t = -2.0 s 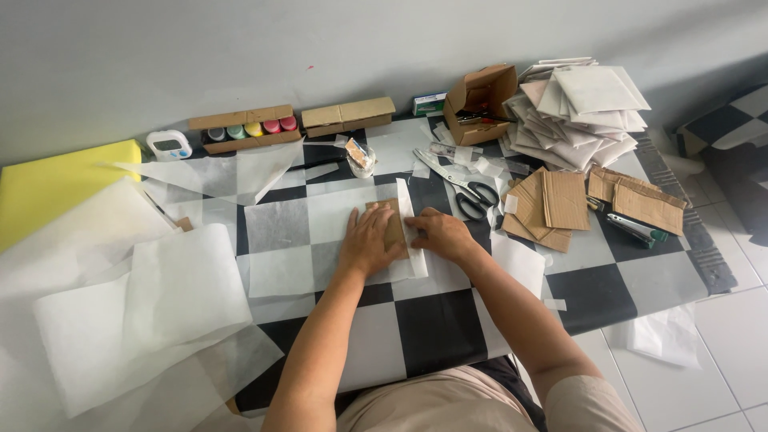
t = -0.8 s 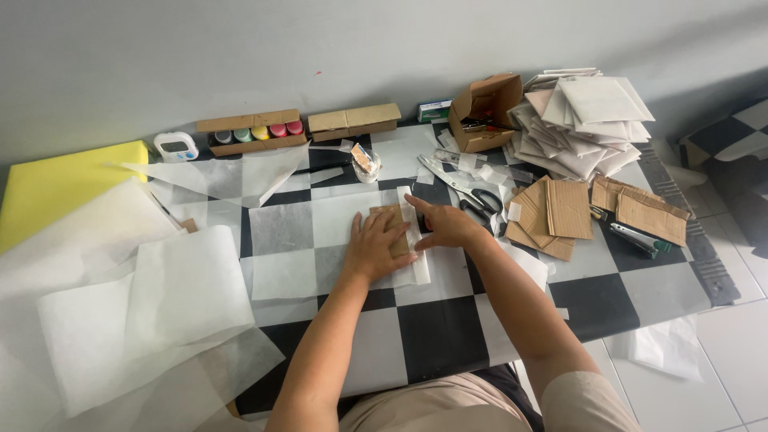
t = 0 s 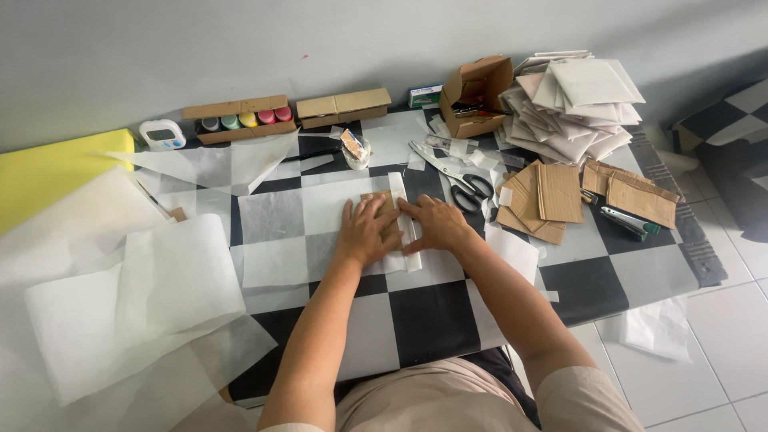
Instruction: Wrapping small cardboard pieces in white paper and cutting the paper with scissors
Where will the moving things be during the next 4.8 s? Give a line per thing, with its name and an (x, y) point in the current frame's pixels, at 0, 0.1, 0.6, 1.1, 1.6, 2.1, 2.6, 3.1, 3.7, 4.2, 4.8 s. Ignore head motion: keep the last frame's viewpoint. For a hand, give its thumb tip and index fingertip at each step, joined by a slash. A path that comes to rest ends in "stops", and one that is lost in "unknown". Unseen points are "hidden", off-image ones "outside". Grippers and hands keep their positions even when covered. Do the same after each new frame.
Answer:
right hand: (405, 254)/(397, 202) (401, 244)/(401, 203) (409, 250)/(401, 203) (407, 234)/(405, 205) (405, 247)/(402, 204) (407, 251)/(397, 203) (406, 250)/(398, 197) (405, 219)/(397, 198) (403, 219)/(400, 199) (400, 231)/(397, 198) (407, 245)/(398, 199)

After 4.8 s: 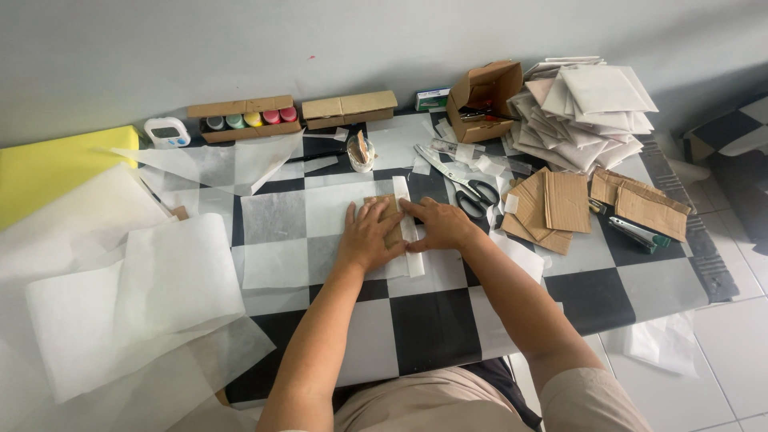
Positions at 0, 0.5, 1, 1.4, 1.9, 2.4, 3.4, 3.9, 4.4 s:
white wrapping paper with folded edge: (326, 234) (326, 235) (326, 234) (326, 233) (326, 233) (326, 233) (327, 233) (333, 233) (386, 282)
left hand: (404, 246)/(403, 216) (407, 247)/(404, 215) (407, 245)/(402, 216) (407, 245)/(402, 216) (407, 245)/(402, 215) (405, 244)/(402, 214) (397, 240)/(396, 205) (387, 226)/(390, 200) (379, 233)/(381, 223)
right hand: (408, 249)/(401, 202) (415, 239)/(404, 203) (409, 252)/(401, 202) (407, 251)/(403, 202) (410, 254)/(402, 202) (408, 253)/(401, 202) (405, 222)/(410, 214) (411, 219)/(416, 209) (398, 200)/(382, 191)

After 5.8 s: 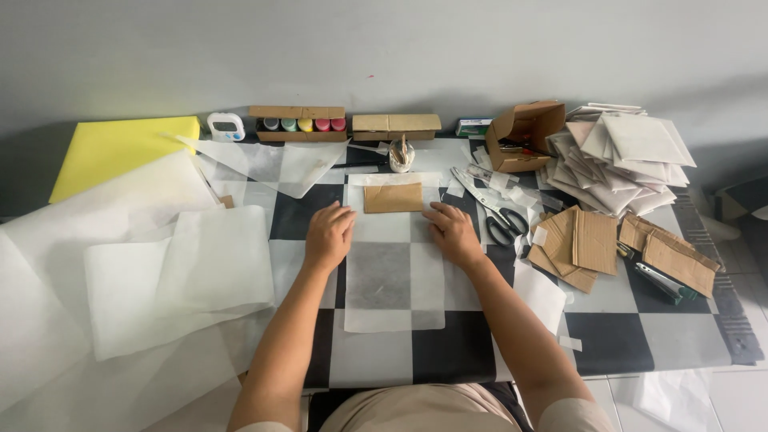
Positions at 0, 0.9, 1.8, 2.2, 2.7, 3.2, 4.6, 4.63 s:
black-handled scissors: (493, 210) (493, 210) (493, 210) (490, 209) (494, 219) (509, 246) (483, 246) (483, 246)
left hand: (351, 222)/(355, 214) (352, 253)/(347, 229) stops
right hand: (432, 228)/(424, 214) (431, 252)/(431, 242) (433, 250)/(432, 242) (509, 230)/(506, 217) (513, 238)/(505, 216) (522, 262)/(511, 249) (495, 261)/(486, 251) (493, 261)/(485, 251)

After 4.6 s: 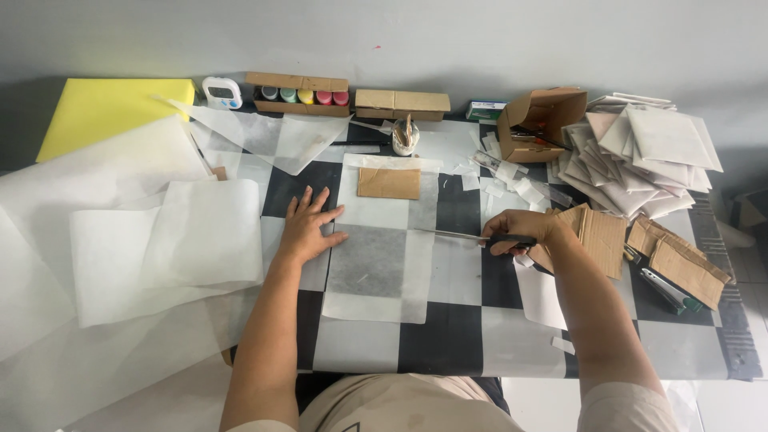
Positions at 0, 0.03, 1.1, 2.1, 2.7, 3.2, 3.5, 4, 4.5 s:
black-handled scissors: (481, 239) (481, 239) (474, 237) (458, 233) (455, 232) (450, 232) (443, 232) (433, 231) (426, 232)
right hand: (492, 255)/(484, 245) (490, 256)/(483, 245) (484, 257)/(480, 244) (466, 256)/(464, 244) (462, 251)/(462, 243) (458, 253)/(459, 242) (451, 254)/(451, 241) (441, 252)/(444, 233) (435, 254)/(441, 232)

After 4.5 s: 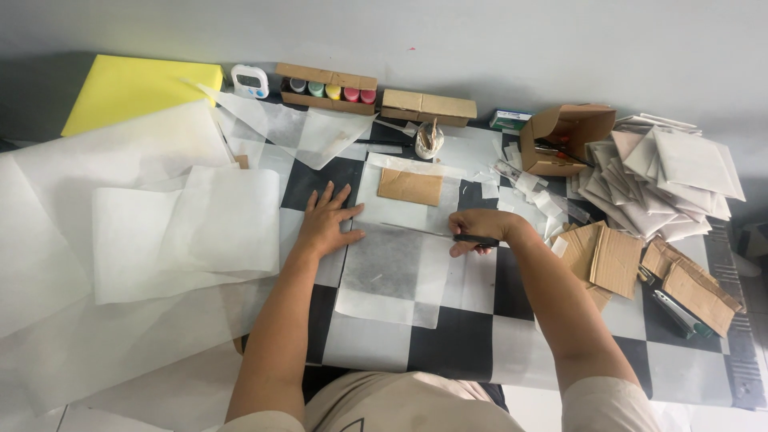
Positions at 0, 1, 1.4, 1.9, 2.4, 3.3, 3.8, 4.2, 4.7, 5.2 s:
small brown cardboard piece: (410, 187) (410, 187) (410, 187) (410, 187) (410, 187) (410, 187) (410, 187) (410, 187) (410, 187) (410, 218)
white wrapping paper with folded edge: (400, 238) (393, 238) (393, 240) (391, 241) (389, 241) (412, 210) (412, 210) (412, 210) (411, 217) (412, 241)
black-handled scissors: (445, 235) (433, 236) (423, 235) (415, 235) (412, 235) (462, 234) (508, 212) stops
square white paper offcut: hidden hidden hidden hidden hidden (376, 290) (391, 293) (365, 215) (320, 170) (329, 175)
left hand: (362, 234)/(362, 209) (361, 235)/(362, 209) (362, 235)/(362, 209) (363, 236)/(362, 209) (362, 236)/(362, 208) (360, 244)/(350, 189) (361, 252)/(358, 247) (307, 198)/(309, 192) (246, 186)/(225, 187) (400, 217)/(405, 205)
right hand: (451, 258)/(458, 236) (438, 260)/(446, 238) (426, 256)/(433, 233) (417, 255)/(427, 231) (414, 256)/(423, 232) (457, 252)/(456, 222) (516, 231)/(518, 214) (444, 232)/(442, 211) (441, 241)/(439, 239) (446, 239)/(450, 242)

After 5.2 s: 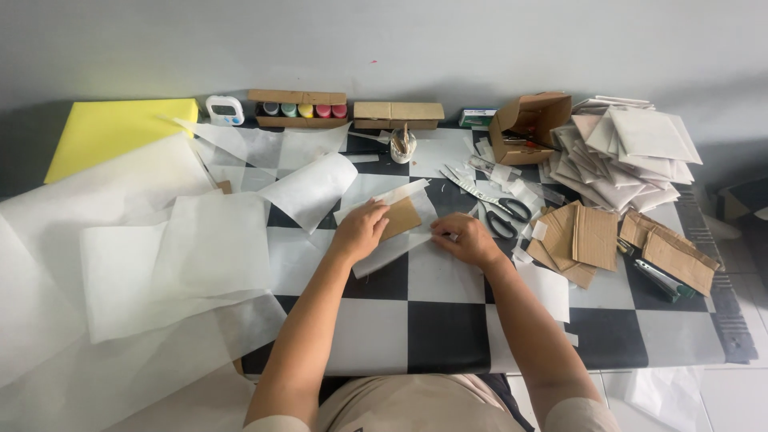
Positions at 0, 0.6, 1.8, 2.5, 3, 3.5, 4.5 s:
small brown cardboard piece: (395, 221) (397, 212) (398, 205) (389, 206) (384, 207) (393, 204) (401, 205)
white wrapping paper with folded edge: (391, 234) (396, 216) (390, 211) (386, 211) (386, 213) (399, 211) (400, 203)
left hand: (385, 220)/(389, 208) (379, 219)/(383, 222) (410, 223)/(385, 202) (390, 224)/(384, 200) (379, 218)/(368, 197) (380, 217)/(372, 196) (388, 215)/(387, 199)
right hand: (432, 235)/(436, 238) (423, 212)/(430, 213) (376, 260)/(383, 233) (370, 229)/(380, 194) (374, 218)/(392, 189) (401, 213)/(414, 189) (401, 249)/(419, 240)

